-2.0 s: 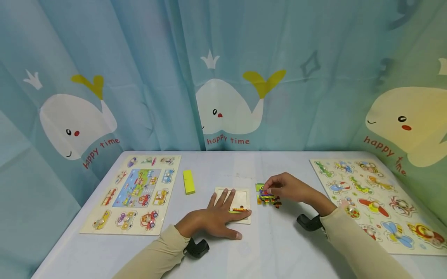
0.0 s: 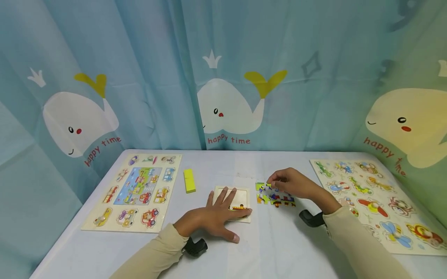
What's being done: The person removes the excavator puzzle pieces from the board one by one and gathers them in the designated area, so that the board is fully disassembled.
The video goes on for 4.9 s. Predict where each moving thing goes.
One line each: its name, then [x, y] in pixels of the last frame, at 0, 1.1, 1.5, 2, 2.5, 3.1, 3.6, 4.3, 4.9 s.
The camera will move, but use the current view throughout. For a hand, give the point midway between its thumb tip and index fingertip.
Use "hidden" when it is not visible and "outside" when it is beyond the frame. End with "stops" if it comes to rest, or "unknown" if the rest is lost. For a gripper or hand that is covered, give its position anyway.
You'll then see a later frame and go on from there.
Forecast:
green jigsaw corner piece with blue patch: hidden [221, 211] [221, 211] [221, 210] [221, 209] [227, 205] [245, 200] [261, 210] [262, 213]
left hand: [254, 224] [237, 230] [238, 231] unknown
right hand: [278, 184] [236, 195] [232, 200] [228, 198] [228, 203] [235, 198] [254, 193] [270, 206] [272, 204]

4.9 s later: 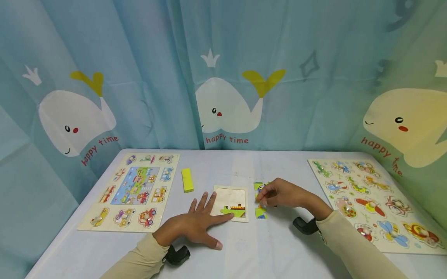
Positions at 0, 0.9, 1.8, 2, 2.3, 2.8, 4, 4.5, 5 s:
green jigsaw edge piece: [230, 211] [230, 211] [229, 211] [228, 210] [228, 210] [236, 207] [266, 207] [274, 213] [276, 213]
right hand: [270, 204] [248, 200] [237, 205] [237, 205] [235, 208] [242, 202] [272, 203] [281, 208] [281, 208]

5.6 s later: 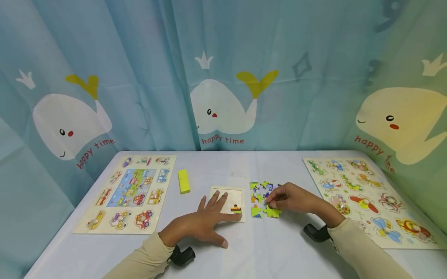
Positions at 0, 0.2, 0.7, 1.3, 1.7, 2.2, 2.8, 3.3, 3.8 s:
green jigsaw corner piece with red-brown track: [236, 210] [236, 210] [236, 210] [236, 210] [236, 210] [235, 210] [236, 209] [252, 202] [273, 207]
right hand: [278, 205] [278, 205] [268, 197] [247, 199] [245, 204] [244, 204] [243, 207] [258, 196] [279, 203]

